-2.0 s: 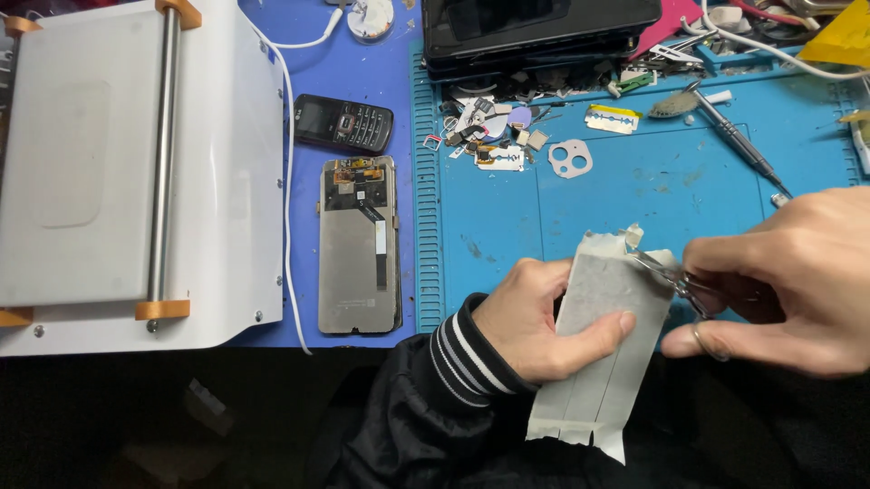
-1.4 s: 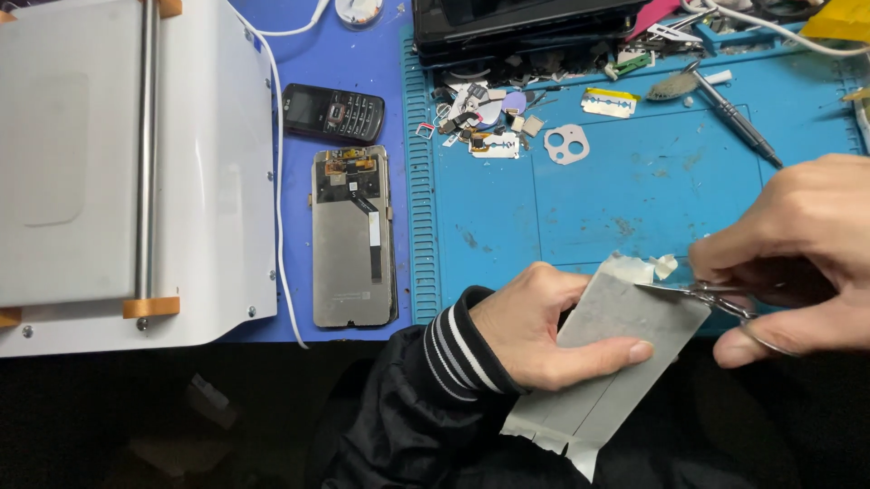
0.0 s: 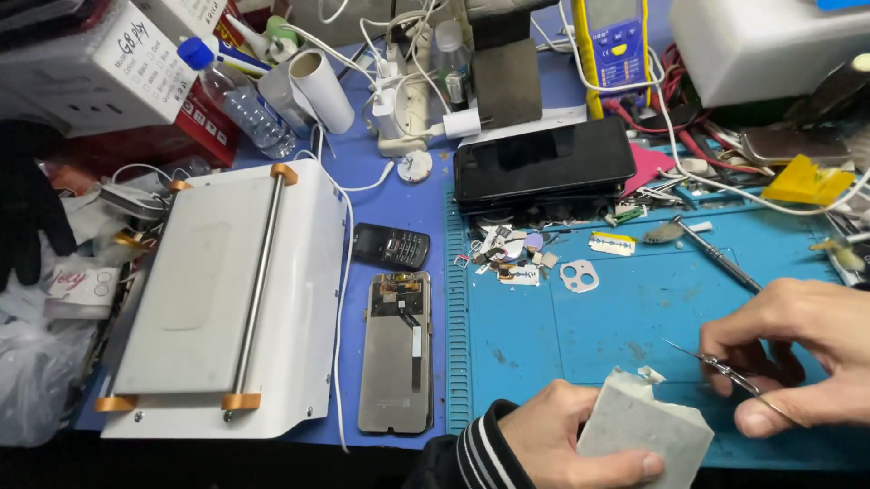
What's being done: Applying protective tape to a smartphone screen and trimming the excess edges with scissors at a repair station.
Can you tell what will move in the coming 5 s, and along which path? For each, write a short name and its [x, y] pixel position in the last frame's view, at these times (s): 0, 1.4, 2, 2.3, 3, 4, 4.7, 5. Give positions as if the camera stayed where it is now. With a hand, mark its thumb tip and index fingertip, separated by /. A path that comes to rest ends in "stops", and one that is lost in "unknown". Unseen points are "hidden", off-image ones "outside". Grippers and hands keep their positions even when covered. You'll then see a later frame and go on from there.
phone screen covered in masking tape: [636, 451] [607, 459] [609, 454] [611, 458] [613, 465] stops
small metal scissors: [730, 374] [717, 379] [713, 388] [698, 393] [699, 397] [697, 397] [696, 391] [689, 400]
left hand: [645, 470]/[646, 445] [616, 419]/[630, 377] [615, 415]/[625, 385] [617, 425]/[629, 396] [616, 431]/[633, 405] [611, 423]/[630, 393] [615, 427]/[631, 400] [615, 430]/[632, 401]
right hand: [733, 426]/[750, 401] [737, 433]/[754, 421] [738, 454]/[764, 432] [729, 459]/[741, 436] [741, 463]/[748, 436] [735, 461]/[729, 439] [730, 453]/[725, 433] [723, 462]/[727, 431]

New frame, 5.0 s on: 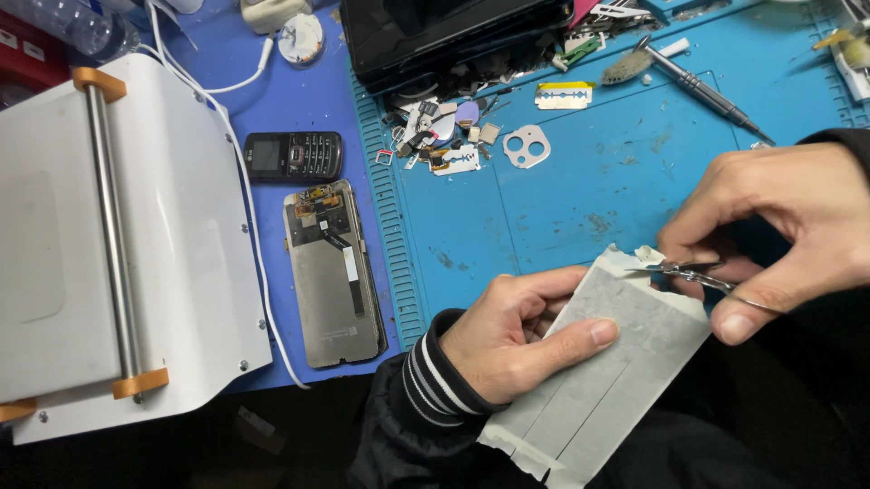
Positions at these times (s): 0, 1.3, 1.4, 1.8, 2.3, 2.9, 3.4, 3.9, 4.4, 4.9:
phone screen covered in masking tape: [598, 372] [616, 369] [614, 369] [613, 370] [586, 361] [587, 355] [589, 365] stops
small metal scissors: [691, 274] [695, 270] [693, 271] [703, 256] [803, 195] [689, 261] [688, 270] [676, 267] [743, 206] [674, 266]
left hand: [603, 335]/[623, 293] [612, 355]/[633, 301] [611, 355]/[632, 306] [609, 351]/[631, 303] [594, 330]/[618, 280] [598, 321]/[618, 279] [602, 332]/[627, 282] stops
right hand: [727, 341]/[734, 303] [714, 338]/[712, 306] [711, 342]/[713, 305] [722, 317]/[718, 287] [819, 256]/[783, 230] [716, 333]/[710, 290] [720, 340]/[684, 288] [704, 334]/[671, 287] [753, 268]/[699, 225] [703, 338]/[668, 285]

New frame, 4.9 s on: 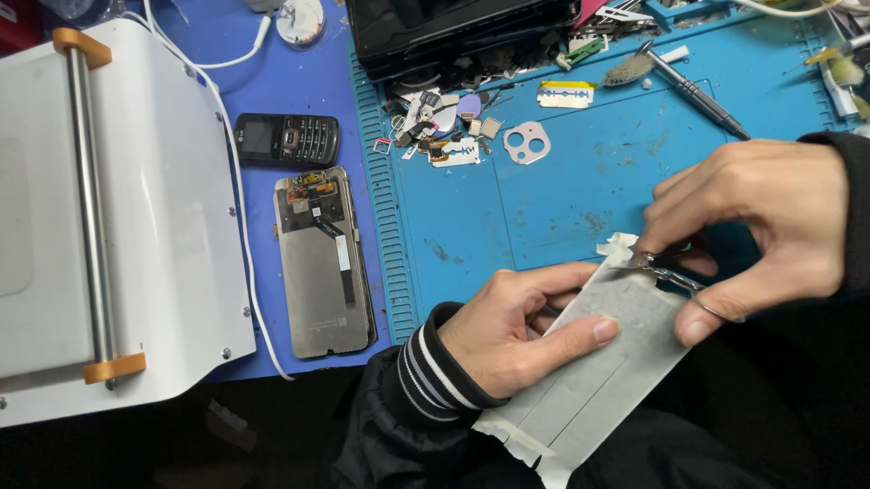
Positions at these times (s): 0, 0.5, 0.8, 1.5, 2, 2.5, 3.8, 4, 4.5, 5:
phone screen covered in masking tape: [591, 369] [594, 366] [599, 371] [596, 369] [594, 367] [596, 366] [599, 369] [598, 343] [608, 352] [589, 355]
small metal scissors: [666, 274] [670, 254] [687, 245] [665, 267] [672, 255] [740, 190] [764, 145] [736, 192] [714, 229] [710, 229]
left hand: [606, 335]/[621, 288] [604, 330]/[618, 283] [610, 334]/[629, 289] [608, 331]/[624, 285] [607, 330]/[619, 283] [607, 330]/[623, 280] [611, 335]/[627, 284] [607, 321]/[614, 256] [598, 320]/[601, 242] [586, 322]/[598, 226]
right hand: [693, 345]/[659, 293] [697, 316]/[656, 268] [733, 298]/[680, 257] [690, 337]/[665, 287] [694, 311]/[675, 276] [756, 249]/[709, 210] [758, 211]/[731, 168] [744, 249]/[718, 206] [715, 280]/[697, 250] [709, 284]/[687, 247]

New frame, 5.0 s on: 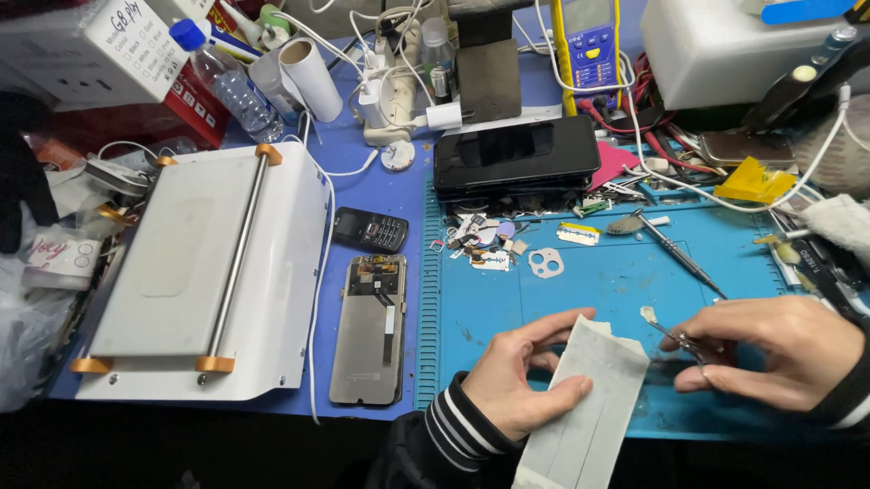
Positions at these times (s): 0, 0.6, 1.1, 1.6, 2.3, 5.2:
phone screen covered in masking tape: [582, 414] [592, 417] [595, 431] stops
small metal scissors: [691, 348] [681, 338] [666, 418] [697, 470] [692, 360] [685, 364]
left hand: [581, 386]/[593, 320] [595, 393]/[592, 315] [622, 405]/[633, 346] [589, 446]/[613, 442] [586, 400]/[577, 385] [565, 356]/[573, 321]
right hand: [694, 395]/[675, 362] [668, 372]/[655, 336] [669, 444]/[668, 417] outside/[698, 471] [733, 380]/[700, 336] unknown

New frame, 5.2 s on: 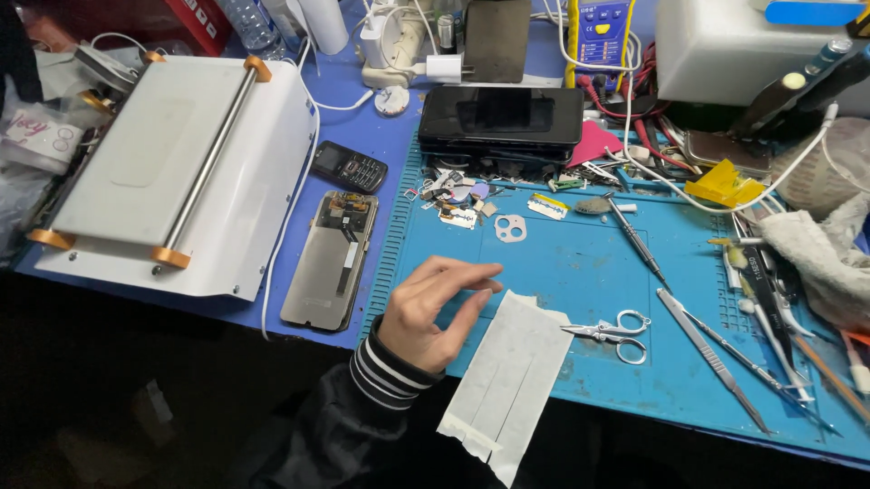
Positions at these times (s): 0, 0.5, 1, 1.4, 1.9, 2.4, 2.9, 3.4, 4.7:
phone screen covered in masking tape: [507, 384] [507, 384] [507, 384] [484, 368] [388, 369] [580, 243] [491, 301] [478, 305] [486, 317]
small metal scissors: [608, 334] [608, 334] [608, 334] [608, 334] [608, 334] [604, 329] [601, 323] [597, 318] [575, 285]
left hand: [487, 299]/[498, 267] [482, 296]/[490, 267] [397, 401]/[382, 395] [448, 414]/[464, 414] [335, 376]/[351, 380] [411, 234]/[487, 243] [462, 250]/[475, 215] [469, 257]/[483, 255] [497, 282]/[517, 266]

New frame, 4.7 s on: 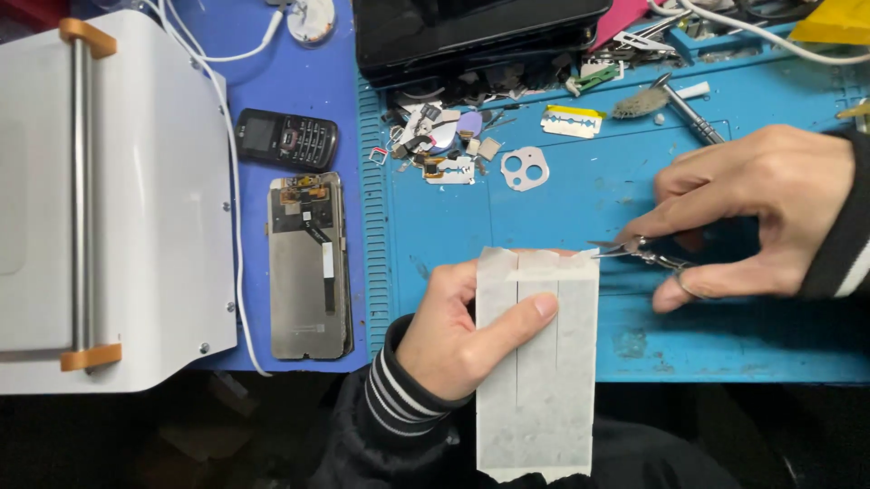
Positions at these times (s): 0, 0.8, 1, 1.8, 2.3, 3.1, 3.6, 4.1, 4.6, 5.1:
phone screen covered in masking tape: [537, 364] [546, 341] [547, 339] [542, 338] [540, 340] [540, 352] [540, 360] [544, 362] [549, 373] [555, 376]
small metal scissors: [644, 253] [622, 247] [617, 251] [612, 249] [614, 248] [632, 262] [653, 268] [687, 287] [673, 300] [664, 312]
left hand: [544, 309]/[566, 269] [542, 297]/[554, 247] [542, 295]/[553, 246] [540, 298]/[554, 245] [541, 301]/[555, 248] [554, 317]/[564, 282] [557, 323]/[566, 289] [564, 326]/[566, 302] [576, 336]/[571, 320] [584, 342]/[579, 323]
right hand: [677, 304]/[635, 248] [622, 292]/[629, 237] [619, 287]/[626, 237] [613, 275]/[623, 228] [610, 275]/[626, 235] [631, 304]/[622, 246] [678, 312]/[627, 261] [707, 343]/[643, 274] [704, 356]/[637, 296] [699, 358]/[634, 300]

